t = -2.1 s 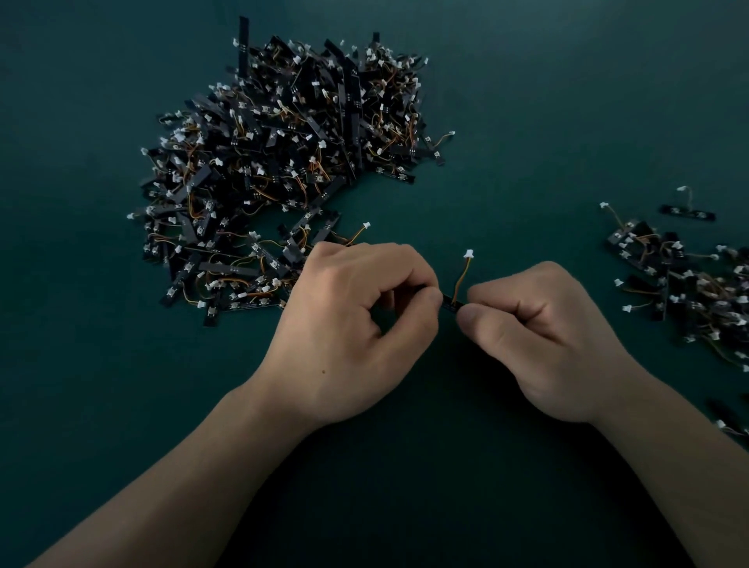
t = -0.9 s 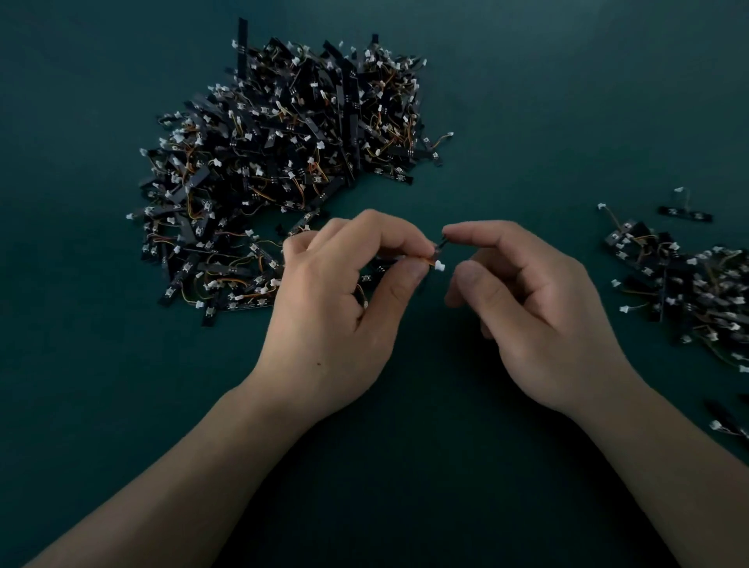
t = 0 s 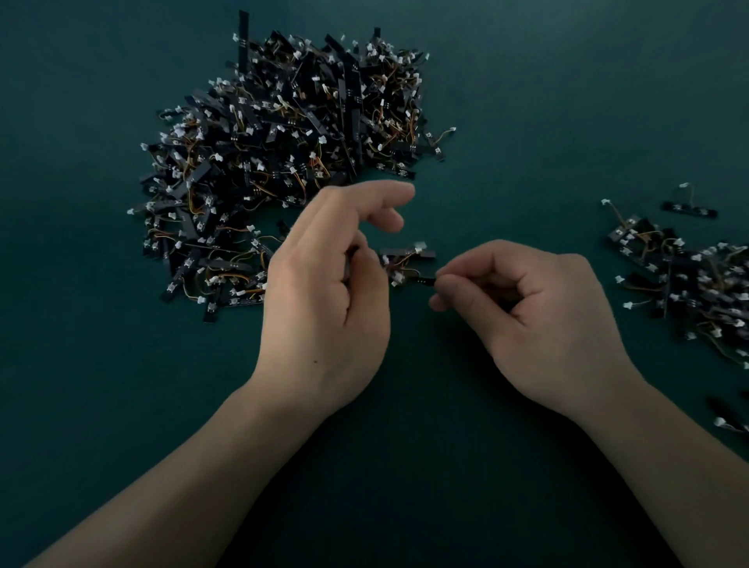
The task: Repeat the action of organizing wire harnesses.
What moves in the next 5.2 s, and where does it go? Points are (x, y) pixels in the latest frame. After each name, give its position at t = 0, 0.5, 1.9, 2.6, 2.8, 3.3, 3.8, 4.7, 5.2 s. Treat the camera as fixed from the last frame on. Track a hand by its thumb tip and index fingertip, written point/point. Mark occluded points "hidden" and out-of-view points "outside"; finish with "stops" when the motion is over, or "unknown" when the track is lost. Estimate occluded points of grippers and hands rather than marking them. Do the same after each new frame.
black strip wire harness with white plug: (426, 281) (443, 264) (444, 282) (449, 293) (455, 292) hidden hidden hidden hidden
black strip wire harness with white plug: (407, 254) (407, 254) (407, 254) (407, 254) (407, 254) (407, 254) (437, 274) (457, 277) (456, 281)
left hand: (357, 253)/(397, 191) (382, 240)/(419, 259) (405, 267)/(406, 302) (410, 274)/(410, 305) (420, 267)/(432, 269) (396, 262)/(401, 265) (408, 244)/(409, 236) (408, 262)/(420, 299) (402, 261)/(409, 304)
right hand: (439, 276)/(439, 281) (467, 258)/(474, 248) (460, 271)/(470, 316) (465, 294)/(489, 340) (471, 295)/(520, 340) (524, 237)/(487, 230) (432, 287)/(441, 304) (481, 268)/(492, 325) (483, 289)/(471, 326)

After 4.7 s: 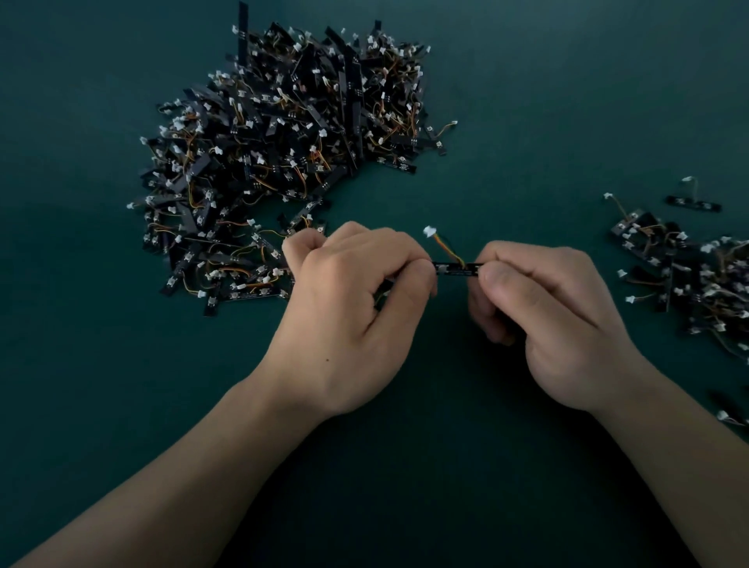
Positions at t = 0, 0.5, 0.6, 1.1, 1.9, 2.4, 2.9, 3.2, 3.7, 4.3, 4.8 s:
black strip wire harness with white plug: (459, 268) (458, 272) (458, 272) (449, 275) (455, 298) hidden hidden hidden hidden hidden hidden
black strip wire harness with white plug: hidden hidden hidden hidden hidden (388, 275) (445, 262) (453, 277) (447, 259) (452, 273) (452, 285)
left hand: (410, 255)/(422, 292) (404, 254)/(410, 298) (411, 255)/(410, 296) (417, 253)/(411, 296) (426, 270)/(415, 305) (396, 274)/(400, 272) (417, 238)/(425, 253) (430, 252)/(437, 273) (425, 244)/(422, 279) (427, 252)/(423, 287) (423, 264)/(417, 297)
right hand: (483, 261)/(493, 318) (485, 282)/(472, 319) (483, 279)/(475, 317) (464, 265)/(466, 321) (464, 298)/(502, 350) (502, 236)/(470, 213) (459, 259)/(421, 261) (454, 268)/(451, 300) (474, 263)/(470, 299) (470, 268)/(474, 306) (471, 278)/(480, 317)

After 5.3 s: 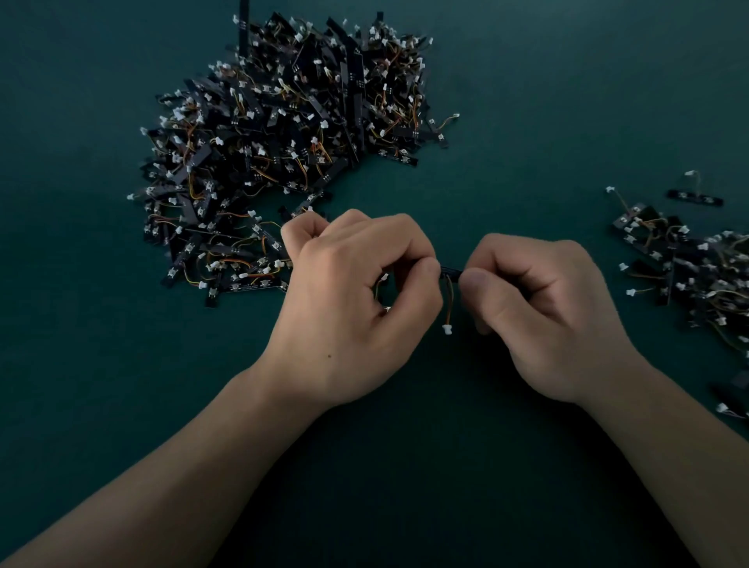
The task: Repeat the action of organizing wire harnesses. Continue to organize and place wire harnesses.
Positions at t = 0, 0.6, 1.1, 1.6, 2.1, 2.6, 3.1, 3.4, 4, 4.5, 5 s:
black strip wire harness with white plug: hidden hidden (436, 275) (430, 271) (412, 280) (415, 279) (420, 280) (446, 274) (458, 273) (448, 250) (453, 253)
left hand: (419, 252)/(420, 283) (378, 284)/(397, 260) (423, 253)/(429, 245) (386, 225)/(399, 218) (388, 218)/(388, 217) (399, 224)/(410, 238) (326, 242)/(381, 211) (414, 233)/(431, 261) (428, 242)/(433, 264) (386, 245)/(419, 274) (392, 241)/(413, 273)
right hand: (469, 273)/(479, 314) (484, 242)/(461, 222) (444, 267)/(431, 265) (464, 264)/(461, 283) (438, 272)/(440, 283) (432, 280)/(443, 291) (446, 271)/(451, 282) (459, 250)/(459, 253) (475, 240)/(460, 266) (475, 256)/(477, 300) (487, 247)/(474, 293)

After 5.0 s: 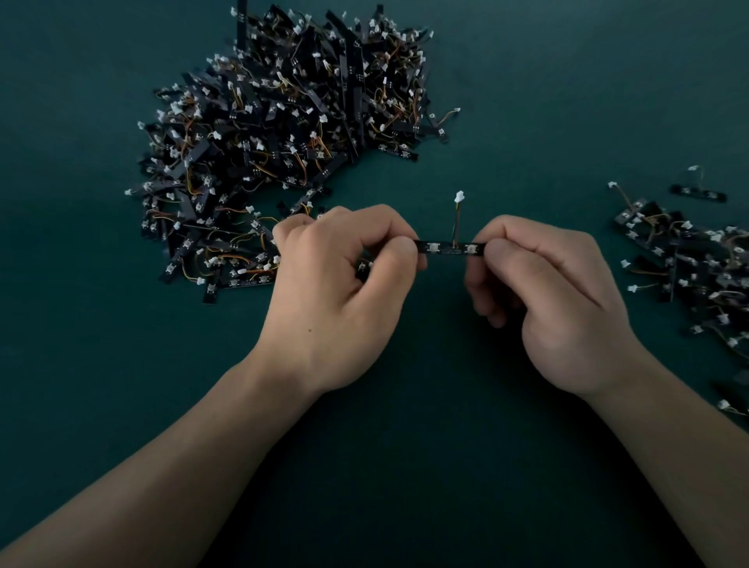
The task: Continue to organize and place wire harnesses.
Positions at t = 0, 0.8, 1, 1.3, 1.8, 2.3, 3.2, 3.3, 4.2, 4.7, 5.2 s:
black strip wire harness with white plug: (453, 248) (449, 262) (447, 264) (447, 269) (449, 269) (450, 281) hidden hidden hidden hidden hidden
black strip wire harness with white plug: hidden hidden hidden hidden hidden hidden hidden hidden (389, 322) (467, 235) (445, 255)
left hand: (392, 236)/(413, 269) (416, 250)/(402, 289) (413, 255)/(395, 295) (416, 256)/(394, 298) (417, 255)/(397, 296) (421, 253)/(405, 294) (399, 261)/(411, 261) (405, 260)/(417, 261) (408, 210)/(435, 191) (463, 271)/(449, 209) (437, 247)/(433, 242)
right hand: (488, 243)/(474, 289) (469, 246)/(479, 297) (466, 248)/(477, 299) (465, 253)/(474, 303) (464, 252)/(473, 301) (463, 278)/(481, 325) (471, 246)/(459, 247) (468, 248)/(456, 247) (396, 329)/(393, 310) (490, 226)/(479, 226) (468, 240)/(463, 232)

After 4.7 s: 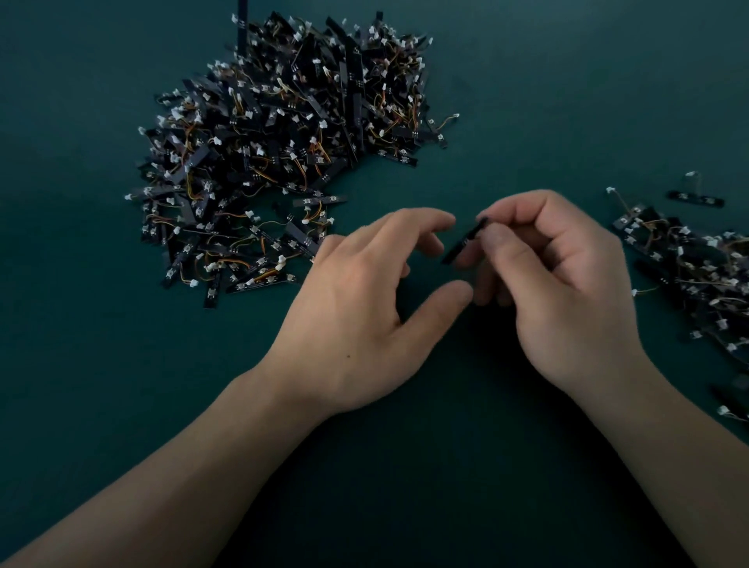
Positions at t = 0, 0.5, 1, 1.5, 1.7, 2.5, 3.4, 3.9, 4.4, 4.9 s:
black strip wire harness with white plug: (466, 240) (444, 261) (440, 240) (448, 249) (448, 252) (456, 259) (451, 265) (451, 265) (444, 268) hidden
left hand: (462, 276)/(448, 214) (436, 252)/(432, 247) (428, 238)/(414, 242) (436, 249)/(428, 231) (405, 242)/(426, 273) (423, 245)/(424, 281) (425, 249)/(417, 284) (424, 249)/(416, 282) (419, 250)/(414, 284) (394, 218)/(420, 221)
right hand: (488, 231)/(478, 231) (467, 246)/(462, 237) (460, 272)/(464, 268) (473, 246)/(460, 278) (477, 245)/(455, 276) (485, 250)/(483, 299) (470, 260)/(479, 305) (470, 258)/(474, 305) (465, 272)/(474, 321) (494, 245)/(467, 231)

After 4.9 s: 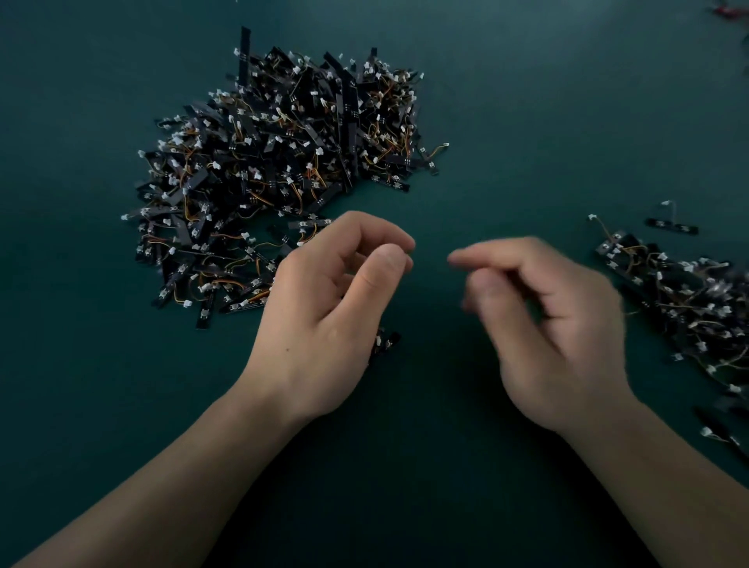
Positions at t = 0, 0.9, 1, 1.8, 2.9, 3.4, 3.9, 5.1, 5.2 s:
black strip wire harness with white plug: hidden (415, 304) (415, 301) (440, 278) (436, 284) (445, 290) (438, 315) (628, 337) (628, 337)
left hand: (387, 243)/(413, 245) (409, 272)/(421, 264) (396, 261)/(414, 257) (402, 261)/(406, 288) (409, 281)/(396, 303) (423, 285)/(407, 306) (409, 296)/(392, 311) (418, 288)/(422, 224) (417, 285)/(434, 255)
right hand: (483, 269)/(457, 256) (428, 292)/(430, 278) (428, 293)/(427, 285) (465, 262)/(445, 293) (458, 279)/(449, 320) (464, 283)/(461, 325) (451, 316)/(494, 363) (439, 279)/(414, 278) (440, 279)/(419, 286)

